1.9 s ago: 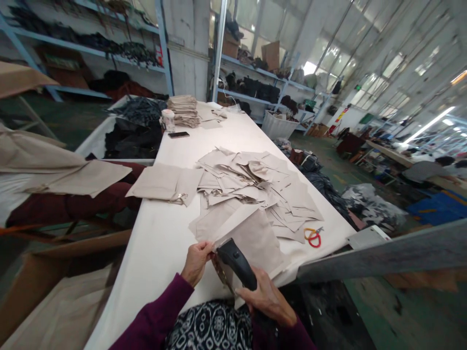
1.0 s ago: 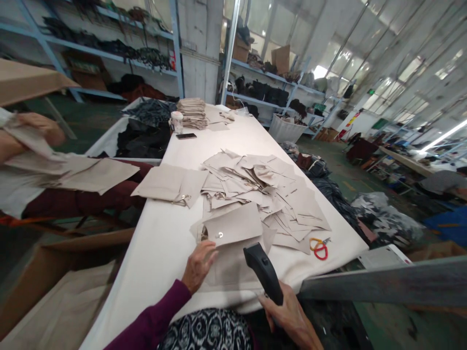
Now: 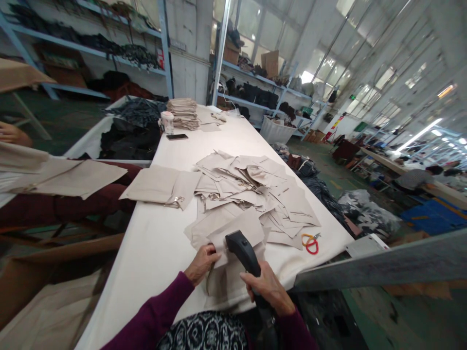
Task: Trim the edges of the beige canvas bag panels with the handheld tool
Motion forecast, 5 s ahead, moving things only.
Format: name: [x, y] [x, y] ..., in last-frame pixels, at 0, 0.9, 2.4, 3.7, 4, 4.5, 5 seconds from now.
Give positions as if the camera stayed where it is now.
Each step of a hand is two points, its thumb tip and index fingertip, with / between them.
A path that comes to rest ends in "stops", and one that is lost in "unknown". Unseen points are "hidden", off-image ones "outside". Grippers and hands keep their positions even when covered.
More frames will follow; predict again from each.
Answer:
black handheld trimmer: [243, 253] [259, 280] [233, 267] [225, 240] [220, 244] [235, 235] [260, 250]
beige canvas bag panel with clasp: [232, 253] [213, 231] [210, 229] [223, 233] [228, 231] [222, 236] [170, 193]
left hand: [225, 253]/[228, 251] [206, 268]/[211, 273] [178, 247]/[181, 243] [198, 241]/[204, 240] [203, 247]/[209, 244] [201, 244]/[207, 240] [194, 226]/[205, 221]
right hand: [244, 275]/[248, 275] [258, 304]/[262, 307] [234, 289]/[234, 284] [222, 261]/[228, 260] [219, 264]/[223, 264] [231, 253]/[237, 256] [255, 266]/[263, 276]

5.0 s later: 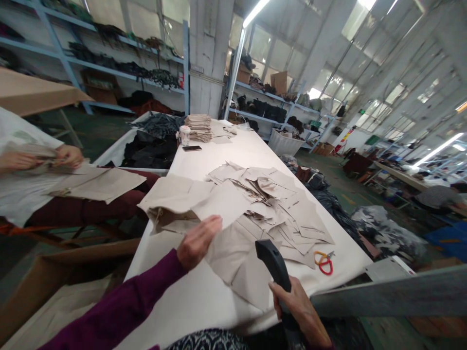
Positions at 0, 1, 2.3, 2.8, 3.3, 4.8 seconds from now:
black handheld trimmer: [274, 264] [235, 311] [249, 291] [251, 295] [257, 268] [270, 235]
beige canvas bag panel with clasp: [191, 202] hidden [220, 250] [223, 248] [226, 261] [230, 272]
right hand: [269, 282]/[277, 294] [237, 342]/[239, 339] [247, 314]/[251, 313] [248, 324]/[251, 319] [256, 291]/[260, 294] [267, 246]/[271, 257]

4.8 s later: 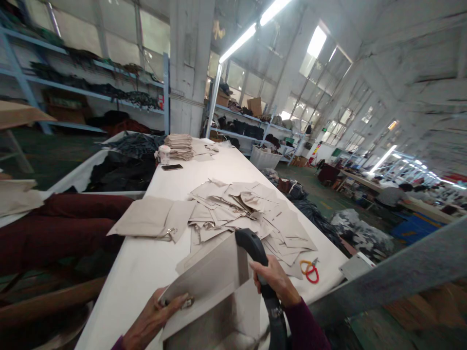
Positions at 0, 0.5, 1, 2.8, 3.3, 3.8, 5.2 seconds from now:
black handheld trimmer: [252, 249] [265, 270] [258, 263] [253, 296] [262, 305] [270, 313] [243, 254]
beige canvas bag panel with clasp: [215, 297] [214, 266] [209, 297] hidden [158, 208] stops
beige canvas bag panel with clasp: [247, 272] [247, 272] [247, 272] [247, 272] [247, 272] [247, 272] [218, 292]
left hand: [189, 295]/[189, 298] [190, 287]/[200, 274] [194, 292]/[197, 294] unknown
right hand: [251, 260]/[255, 271] [264, 294]/[271, 309] [258, 287]/[263, 294] [251, 322]/[257, 329] unknown

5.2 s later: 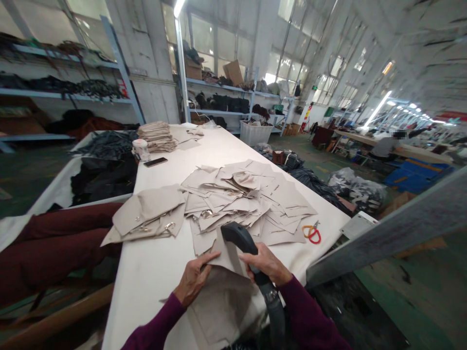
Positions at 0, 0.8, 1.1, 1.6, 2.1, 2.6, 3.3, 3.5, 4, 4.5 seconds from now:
black handheld trimmer: [240, 239] [223, 275] [218, 267] [225, 273] [232, 289] [224, 255] [230, 254] [225, 259] [226, 246] [242, 255]
beige canvas bag panel with clasp: [219, 282] [207, 284] [212, 302] [223, 283] [223, 263] [226, 283] [222, 291] [223, 291] [231, 295] [219, 288]
left hand: [209, 265]/[219, 252] [191, 252]/[193, 260] [195, 258]/[198, 266] [198, 261]/[203, 264] [194, 261]/[196, 262] [206, 268]/[198, 267] [212, 265]/[214, 265] [212, 265]/[213, 267] [220, 273]/[222, 277] [207, 257]/[211, 258]
right hand: [241, 256]/[247, 261] [230, 304]/[233, 302] [220, 294]/[224, 293] [230, 300]/[233, 296] [242, 321]/[240, 313] [227, 280]/[231, 279] [233, 277]/[239, 279] [228, 286]/[231, 283] [226, 270]/[233, 275] [243, 280]/[250, 283]

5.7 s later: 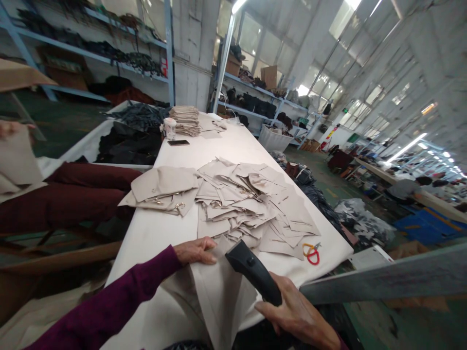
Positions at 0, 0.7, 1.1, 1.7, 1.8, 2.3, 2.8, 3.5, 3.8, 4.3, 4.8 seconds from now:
black handheld trimmer: [254, 271] [270, 269] [250, 276] [272, 268] [261, 279] [225, 301] [233, 306] [222, 290] [225, 292] [218, 275] [197, 256]
beige canvas bag panel with clasp: [215, 292] [215, 289] [216, 295] [194, 221] [198, 234] [201, 245] [201, 246] [200, 242] [203, 245] [206, 242] [219, 253]
left hand: [217, 262]/[219, 265] [216, 265]/[217, 265] [222, 270]/[218, 275] [212, 252]/[223, 246] [206, 265]/[215, 262] [191, 288]/[205, 277] [189, 290]/[205, 281] [194, 282]/[204, 280] [189, 282]/[201, 277] [171, 252]/[176, 254] [186, 263]/[190, 262]
right hand: [260, 306]/[261, 296] [274, 299]/[277, 298] [258, 310]/[259, 303] [267, 294]/[273, 302] [259, 305]/[264, 310] [226, 326]/[230, 323] [235, 330]/[237, 329] [223, 311]/[226, 310] [227, 315]/[229, 313] [220, 298]/[222, 295] [200, 276]/[205, 277]

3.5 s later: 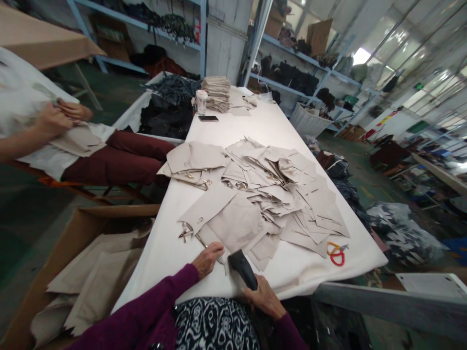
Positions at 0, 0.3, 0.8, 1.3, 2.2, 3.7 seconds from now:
black handheld trimmer: [243, 268] [247, 271] [242, 256] [225, 234] [249, 247] [252, 255]
beige canvas bag panel with clasp: [225, 220] [228, 223] [231, 221] [244, 235] [239, 241] [246, 245]
left hand: [218, 254]/[227, 254] [214, 253]/[224, 251] [199, 224]/[204, 226] [214, 238]/[217, 237] [206, 249]/[210, 247] [222, 256]/[223, 251]
right hand: [243, 287]/[246, 286] [247, 292]/[249, 290] [244, 277]/[246, 275] [228, 254]/[231, 255] [247, 265]/[252, 265] [249, 276]/[252, 278]

